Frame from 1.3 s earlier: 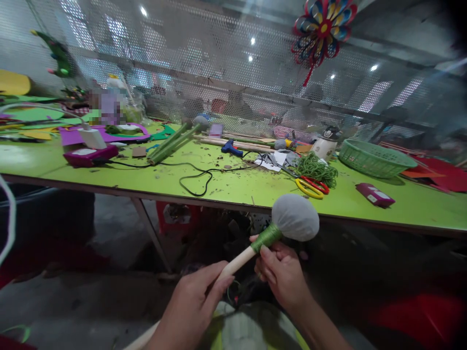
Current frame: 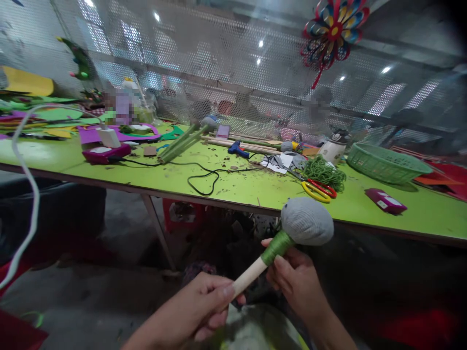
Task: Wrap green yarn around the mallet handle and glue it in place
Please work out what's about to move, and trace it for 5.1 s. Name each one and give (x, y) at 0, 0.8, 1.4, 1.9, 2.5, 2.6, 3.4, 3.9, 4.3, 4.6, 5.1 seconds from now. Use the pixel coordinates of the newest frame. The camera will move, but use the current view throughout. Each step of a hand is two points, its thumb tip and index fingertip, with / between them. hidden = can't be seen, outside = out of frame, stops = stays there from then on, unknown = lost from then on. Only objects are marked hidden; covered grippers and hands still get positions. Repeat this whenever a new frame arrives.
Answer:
wooden mallet with gray cloth head: (278, 245) (274, 237) stops
green yarn strand: (274, 250) (270, 242) stops
left hand: (239, 283)/(245, 309) (240, 275)/(242, 273) (240, 274)/(240, 274) (236, 275)/(238, 273) (238, 271)/(239, 268) (239, 274)/(240, 281) (238, 272)/(242, 298) (239, 270)/(244, 302) (243, 275)/(247, 277) (241, 273)/(249, 296) (239, 268)/(245, 301)
right hand: (273, 256)/(264, 245) (269, 248)/(261, 239) (268, 248)/(261, 236) (266, 247)/(258, 235) (268, 245)/(261, 237) stops

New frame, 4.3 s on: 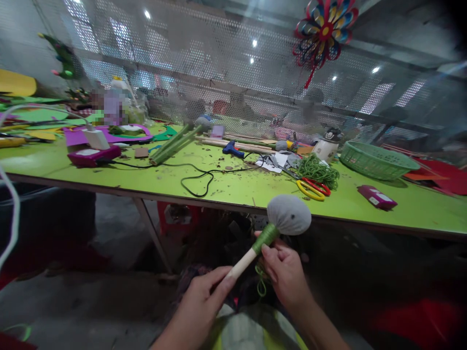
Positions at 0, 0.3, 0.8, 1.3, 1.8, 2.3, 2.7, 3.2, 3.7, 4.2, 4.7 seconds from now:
left hand: (239, 277)/(243, 280) (237, 276)/(245, 298) (234, 271)/(241, 304) (238, 277)/(242, 294) (237, 278)/(236, 284) (235, 277)/(235, 275) (236, 275)/(240, 295) (235, 273)/(240, 305) (235, 277)/(236, 292) (234, 274)/(233, 287) (236, 278)/(235, 283)

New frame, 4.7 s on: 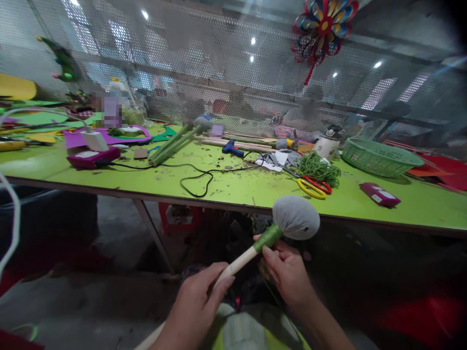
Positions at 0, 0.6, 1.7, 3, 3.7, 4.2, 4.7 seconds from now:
left hand: (236, 279)/(235, 283) (235, 277)/(235, 283) (237, 277)/(243, 306) (233, 279)/(234, 273) (236, 281)/(233, 286) (232, 281)/(234, 276) (235, 281)/(235, 277)

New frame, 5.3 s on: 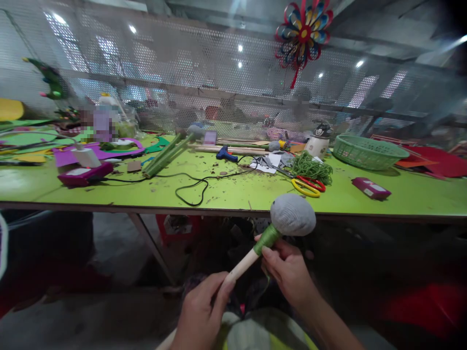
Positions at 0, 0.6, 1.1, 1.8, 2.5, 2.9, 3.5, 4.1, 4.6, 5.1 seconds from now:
wooden mallet with gray cloth head: (269, 238) (272, 236) (267, 234) (257, 239) (217, 223) (233, 237) (261, 248) (297, 275) (304, 267) (302, 265)
green yarn strand: (265, 243) (268, 241) (264, 239) (254, 243) (237, 253) (235, 260) (258, 255) (292, 279) (297, 269) (296, 267)
left hand: (236, 283)/(237, 286) (237, 287)/(238, 286) (235, 279)/(239, 307) (252, 250)/(250, 246) (214, 239)/(212, 227) (223, 256)/(224, 234) (257, 265)/(255, 247) (297, 304)/(286, 314) (289, 303)/(286, 300) (294, 303)/(289, 305)
right hand: (262, 247)/(256, 241) (265, 247)/(259, 239) (263, 245)/(252, 242) (251, 252)/(245, 261) (274, 285)/(268, 297) (292, 277)/(286, 268) (261, 274)/(248, 266) (295, 301)/(283, 287) (294, 282)/(289, 276) (295, 279)/(287, 267)

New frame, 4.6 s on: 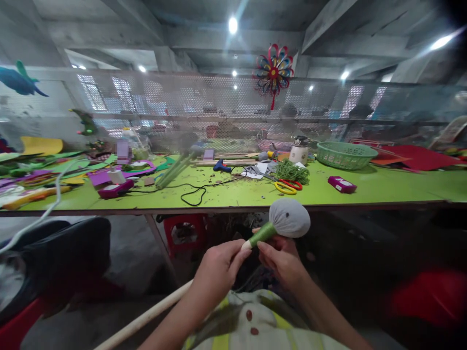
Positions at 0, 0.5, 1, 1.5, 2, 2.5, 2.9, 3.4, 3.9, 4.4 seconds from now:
wooden mallet with gray cloth head: (263, 233) (262, 232) (263, 232) (264, 231) (258, 225) (260, 225) (262, 228) (257, 224) (237, 228) (242, 228)
green yarn strand: (260, 236) (259, 235) (259, 236) (261, 235) (255, 229) (258, 229) (259, 232) (255, 228) (234, 233) (238, 232)
left hand: (250, 251)/(253, 255) (252, 250)/(254, 258) (249, 246)/(254, 271) (245, 249)/(253, 274) (241, 246)/(244, 249) (244, 247)/(245, 260) (247, 249)/(245, 264) (242, 249)/(246, 263) (209, 260)/(220, 278) (216, 262)/(224, 270)
right hand: (257, 243)/(256, 242) (257, 241)/(254, 236) (258, 241)/(253, 234) (259, 241)/(254, 234) (255, 236)/(248, 229) (254, 237)/(249, 229) (257, 241)/(250, 232) (252, 231)/(249, 231) (228, 241)/(225, 232) (233, 238)/(230, 232)

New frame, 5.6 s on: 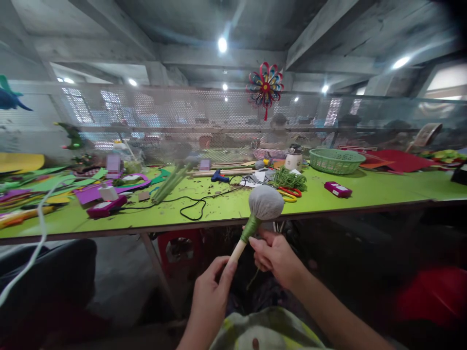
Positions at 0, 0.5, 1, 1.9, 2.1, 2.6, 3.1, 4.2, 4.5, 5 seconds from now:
wooden mallet with gray cloth head: (250, 228) (255, 230) (254, 238) (257, 237) (256, 238) (259, 242) (260, 233) stops
green yarn strand: (249, 232) (253, 235) (252, 242) (256, 242) (254, 241) (257, 246) (258, 237) stops
left hand: (239, 262)/(237, 263) (240, 264)/(245, 281) (239, 278)/(238, 281) (239, 274)/(245, 298) (236, 273)/(234, 279) (234, 280)/(240, 316) (239, 275)/(240, 282) (241, 267)/(245, 283) (238, 266)/(246, 286) (238, 270)/(251, 293)
right hand: (250, 240)/(244, 235) (252, 241)/(245, 235) (249, 249)/(243, 241) (255, 250)/(255, 253) (253, 249)/(251, 252) (256, 255)/(248, 251) (257, 244)/(254, 246) (257, 240)/(250, 234) stops

